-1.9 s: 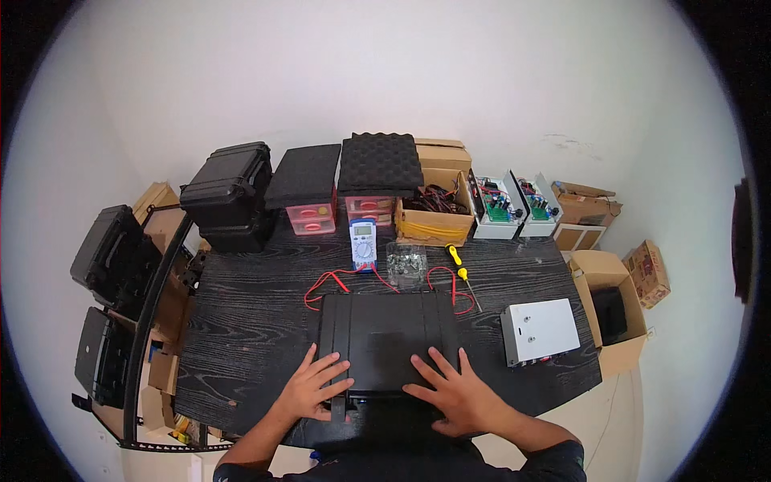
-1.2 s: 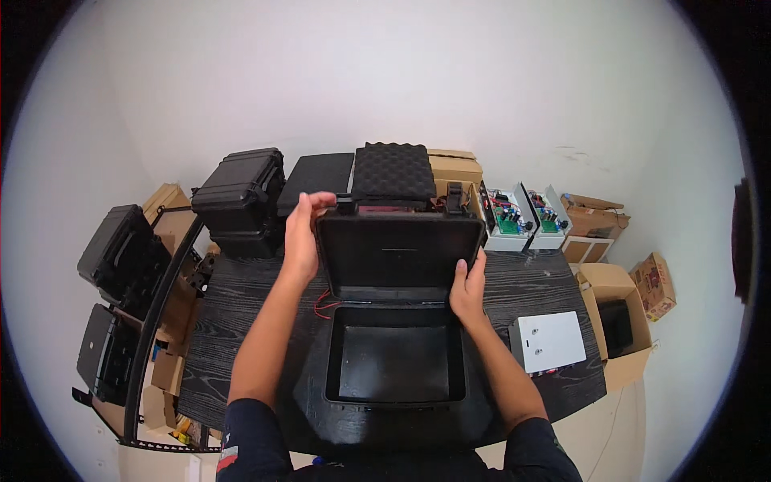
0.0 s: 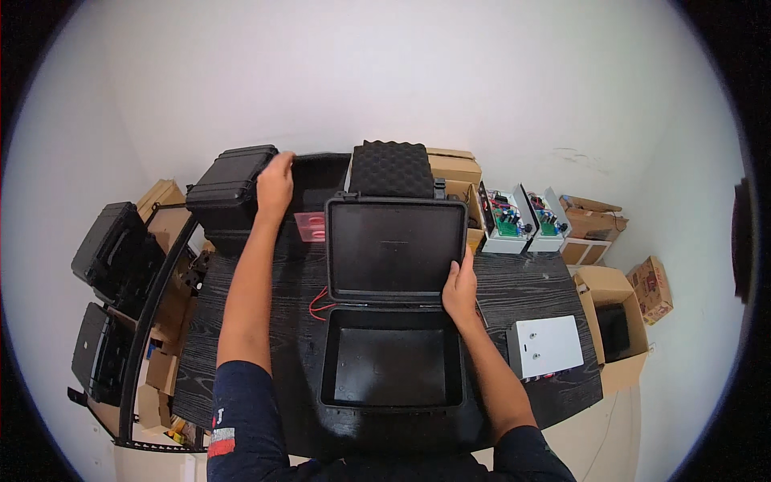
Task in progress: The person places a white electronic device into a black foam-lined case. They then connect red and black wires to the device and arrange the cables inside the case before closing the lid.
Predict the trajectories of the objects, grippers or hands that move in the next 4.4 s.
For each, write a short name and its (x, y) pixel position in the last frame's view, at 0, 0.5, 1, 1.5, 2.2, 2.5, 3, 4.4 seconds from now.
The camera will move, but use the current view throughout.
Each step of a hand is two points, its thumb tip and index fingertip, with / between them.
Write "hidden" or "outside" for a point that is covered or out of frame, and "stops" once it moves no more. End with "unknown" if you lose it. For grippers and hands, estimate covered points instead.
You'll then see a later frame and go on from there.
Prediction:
flat black foam sheet: (316, 178) (374, 239) (390, 355) (394, 364) stops
black egg-crate foam sheet: (390, 167) (390, 167) (390, 167) (392, 165) (444, 175) (400, 218) (391, 250) (395, 249)
left hand: (288, 161)/(291, 154) (273, 264)/(289, 253) (355, 355)/(357, 338) (371, 383)/(372, 362) (373, 360)/(375, 319) (372, 331)/(355, 298) (375, 327)/(376, 285) (364, 307)/(362, 287)
right hand: (456, 262)/(464, 241) (476, 220)/(464, 216) (431, 201)/(429, 185) (441, 182)/(438, 174) (538, 153)/(530, 142) (481, 209)/(489, 182) (446, 241)/(449, 223) (425, 300)/(427, 290)

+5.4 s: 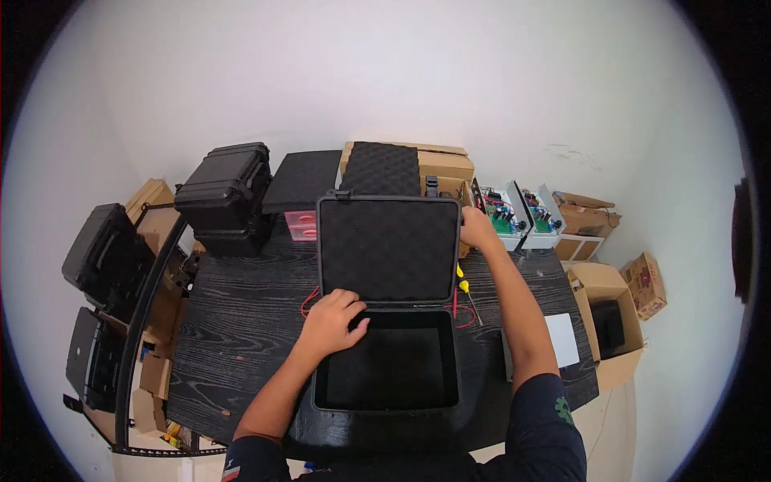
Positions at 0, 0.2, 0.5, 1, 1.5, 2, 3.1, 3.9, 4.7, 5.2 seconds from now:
black foam frame insert: (606, 327) (606, 327) (606, 327) (606, 327) (601, 326) (622, 309) (383, 345) (387, 362) (388, 347) (386, 356)
left hand: (364, 321)/(361, 307) (364, 321)/(361, 307) (358, 321)/(356, 306) (347, 321)/(343, 301) (345, 333)/(330, 307) (350, 334)/(344, 307) (310, 323)/(319, 282) (343, 349)/(327, 300) (337, 347)/(344, 314) (357, 374)/(349, 338)
right hand: (452, 220)/(455, 213) (480, 236)/(483, 224) (548, 294)/(551, 283) (597, 324)/(607, 309) (584, 315)/(579, 303) (615, 286)/(616, 275) (392, 286)/(366, 267) (385, 322)/(370, 291) (423, 311)/(416, 291) (415, 377)/(414, 329)

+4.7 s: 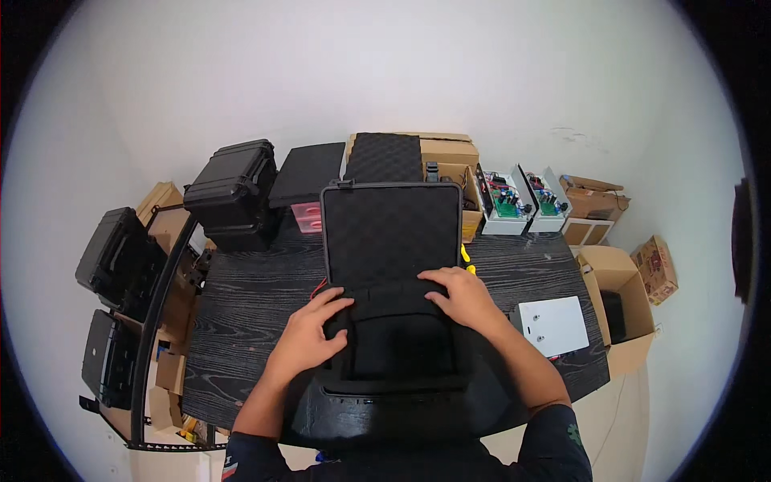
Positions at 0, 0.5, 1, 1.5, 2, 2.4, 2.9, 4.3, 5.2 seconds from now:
black foam frame insert: (395, 333) (394, 342) (391, 303) stops
white electronic device: (551, 328) (551, 328) (551, 328) (545, 330) (529, 320) (414, 339) (409, 350) (400, 352) (400, 346)
left hand: (345, 334)/(350, 302) (365, 361)/(357, 325) (370, 368)/(361, 327) (366, 354)/(357, 318) (358, 341)/(354, 312) (351, 339)/(356, 316) (345, 337)/(352, 312) (376, 403)/(368, 336) (375, 399)/(366, 328)
right hand: (429, 297)/(422, 276) (423, 363)/(421, 314) (462, 369)/(457, 314) (555, 366)/(536, 308) (536, 362)/(524, 295) (445, 385)/(410, 298) (415, 379)/(383, 316) (416, 367)/(404, 325) (460, 259)/(460, 255)

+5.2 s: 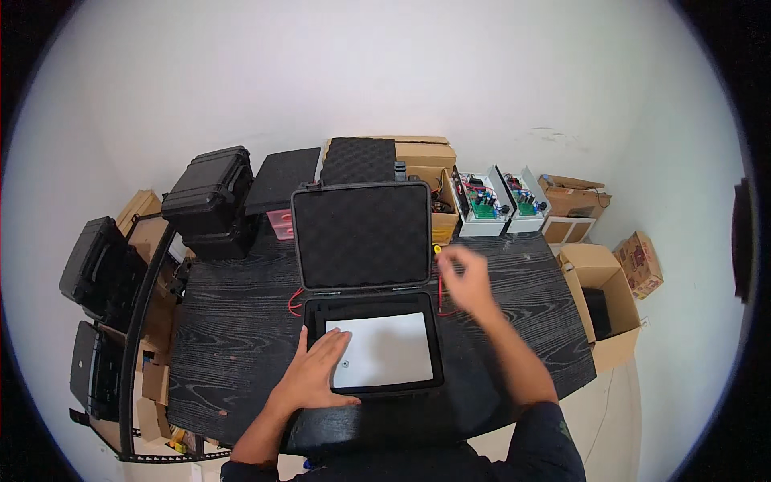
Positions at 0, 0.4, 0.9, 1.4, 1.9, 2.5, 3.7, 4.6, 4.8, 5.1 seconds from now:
red and black alligator-clip cable: hidden (443, 196) (469, 189) (388, 297) (397, 278) (407, 283) (402, 289) (397, 305) (382, 305) (363, 305)
left hand: (358, 405)/(345, 333) (359, 403)/(354, 336) (362, 399)/(356, 337) (383, 314)/(393, 299) (376, 303)/(390, 311) (363, 304)/(383, 307) (372, 311)/(389, 315) (364, 314)/(386, 306) (359, 310)/(380, 301) (329, 294)/(343, 267)
right hand: (439, 263)/(438, 259) (429, 203)/(436, 202) (475, 171)/(470, 174) (395, 330)/(390, 316) (438, 204)/(439, 198) (505, 221)/(508, 197) (438, 223)/(448, 224) (446, 268)/(451, 268) (387, 308)/(376, 288) (389, 304)/(385, 300)

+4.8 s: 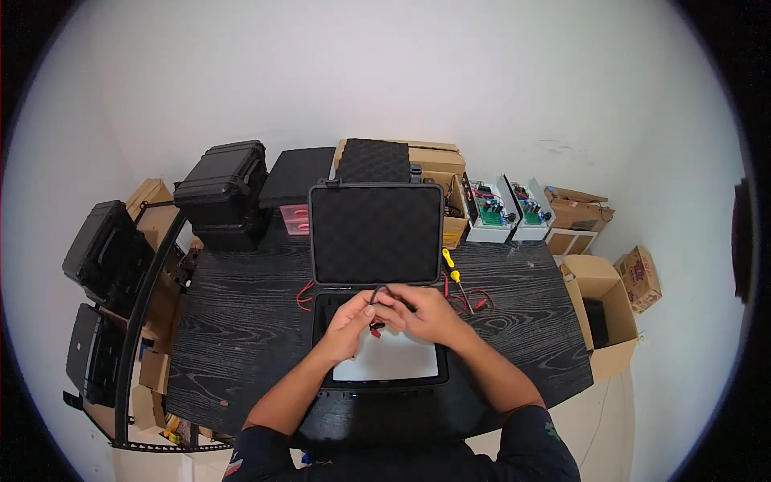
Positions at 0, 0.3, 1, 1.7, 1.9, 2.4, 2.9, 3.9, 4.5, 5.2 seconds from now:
red and black alligator-clip cable: (392, 301) (373, 301) (396, 300) (382, 291) (370, 279) (367, 284) (408, 313) (398, 290) (392, 300) (370, 271)
left hand: (370, 304)/(390, 297) (342, 287)/(355, 263) (398, 303)/(409, 308) (352, 272)/(378, 258) (343, 257)/(356, 235) (360, 269)/(366, 244) (400, 319)/(410, 337) (400, 293)/(413, 288) (374, 297)/(388, 316) (377, 270)/(386, 249)
right hand: (396, 305)/(386, 285) (397, 302)/(393, 297) (412, 317)/(411, 308) (409, 308)/(405, 309) (408, 313)/(407, 313) (405, 328)/(406, 332) (422, 297)/(420, 292) (409, 312)/(409, 320) (416, 302)/(417, 307) (400, 326)/(404, 344)

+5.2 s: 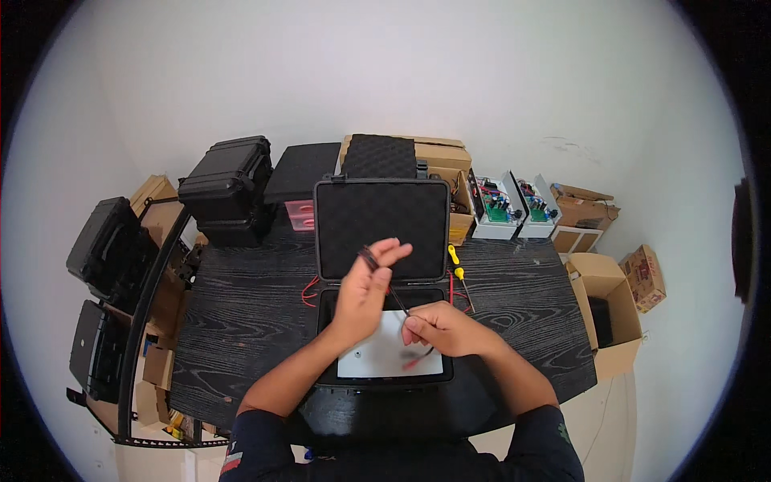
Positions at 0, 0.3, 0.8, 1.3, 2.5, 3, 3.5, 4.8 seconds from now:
red and black alligator-clip cable: (376, 268) (402, 284) (396, 298) (392, 308) (365, 291) (381, 289) (379, 289) (316, 354)
left hand: (383, 266)/(392, 246) (407, 289)/(415, 294) (388, 302)/(388, 324) (391, 315)/(386, 336) (359, 275)/(372, 261) (358, 283)/(397, 277) (379, 303)/(389, 281) (327, 368)/(314, 337)
right hand: (405, 323)/(409, 341) (414, 305)/(415, 324) (416, 296)/(412, 292) (415, 304)/(409, 298) (389, 325)/(378, 315) (384, 310)/(394, 303) (386, 303)/(389, 290) (335, 348)/(327, 340)

